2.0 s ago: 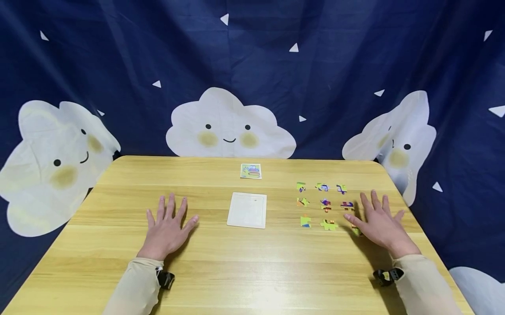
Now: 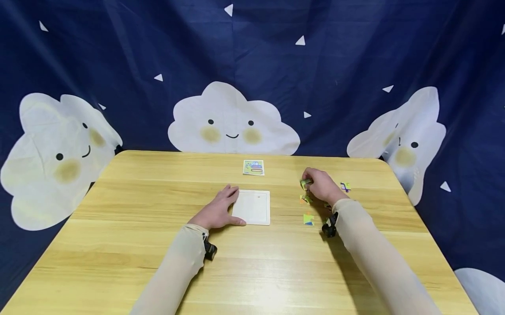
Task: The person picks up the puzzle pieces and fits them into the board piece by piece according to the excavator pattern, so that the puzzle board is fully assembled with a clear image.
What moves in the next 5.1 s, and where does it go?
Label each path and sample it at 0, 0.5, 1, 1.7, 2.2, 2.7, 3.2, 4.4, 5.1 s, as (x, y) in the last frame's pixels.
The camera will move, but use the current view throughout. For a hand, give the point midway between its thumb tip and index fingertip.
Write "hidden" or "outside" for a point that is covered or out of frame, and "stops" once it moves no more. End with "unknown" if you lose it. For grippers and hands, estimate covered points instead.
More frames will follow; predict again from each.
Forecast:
green corner puzzle piece with yellow excavator joint: (305, 183) (292, 186) (262, 192) (242, 197) stops
right hand: (303, 184) (291, 181) (263, 188) (245, 194) (245, 195) (244, 193) (245, 194) (252, 193) (329, 177)

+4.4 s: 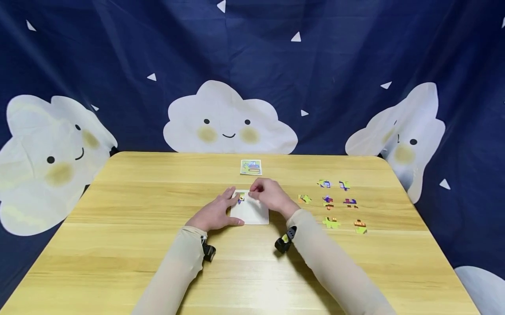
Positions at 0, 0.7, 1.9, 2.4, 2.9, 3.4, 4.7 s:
puzzle piece with blue excavator cab window: (324, 184) (324, 184) (323, 183) (309, 183) (293, 186) (270, 193) (248, 196)
right hand: (250, 194) (328, 177) (325, 179) (311, 179) (293, 182) (269, 189) (247, 193)

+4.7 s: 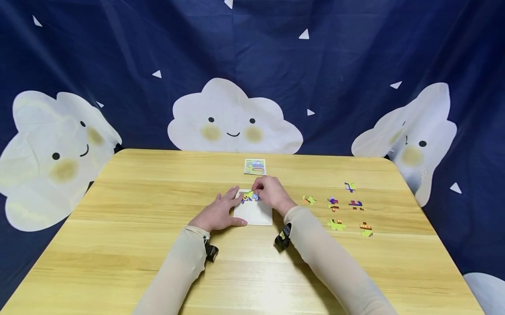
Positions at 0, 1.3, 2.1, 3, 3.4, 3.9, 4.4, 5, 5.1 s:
right hand: (251, 193) (251, 194) (252, 197) (262, 190) (317, 179) (353, 184) (349, 188) (356, 186) (357, 185)

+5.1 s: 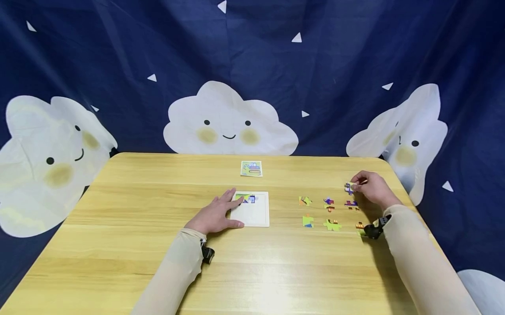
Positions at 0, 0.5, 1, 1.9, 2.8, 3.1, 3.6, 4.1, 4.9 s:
green corner puzzle piece with blue cab edge: (350, 187) (338, 186) (307, 190) (263, 198) stops
right hand: (352, 186) (341, 183) (309, 186) (264, 194) (260, 196) stops

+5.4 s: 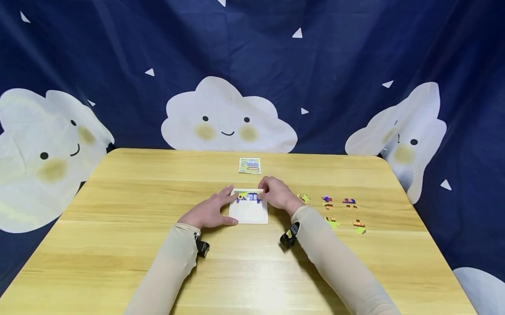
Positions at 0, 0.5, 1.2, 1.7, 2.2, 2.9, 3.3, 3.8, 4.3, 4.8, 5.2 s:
green puzzle piece with orange edge: (305, 198) (304, 198) (303, 198) (303, 197) (297, 198) (280, 197) (270, 201) (254, 206) (243, 206) (239, 206) (238, 207)
right hand: (257, 194) (282, 186) (303, 199) (304, 200) (299, 195) (282, 195) (271, 198) (256, 204) (244, 203) stops

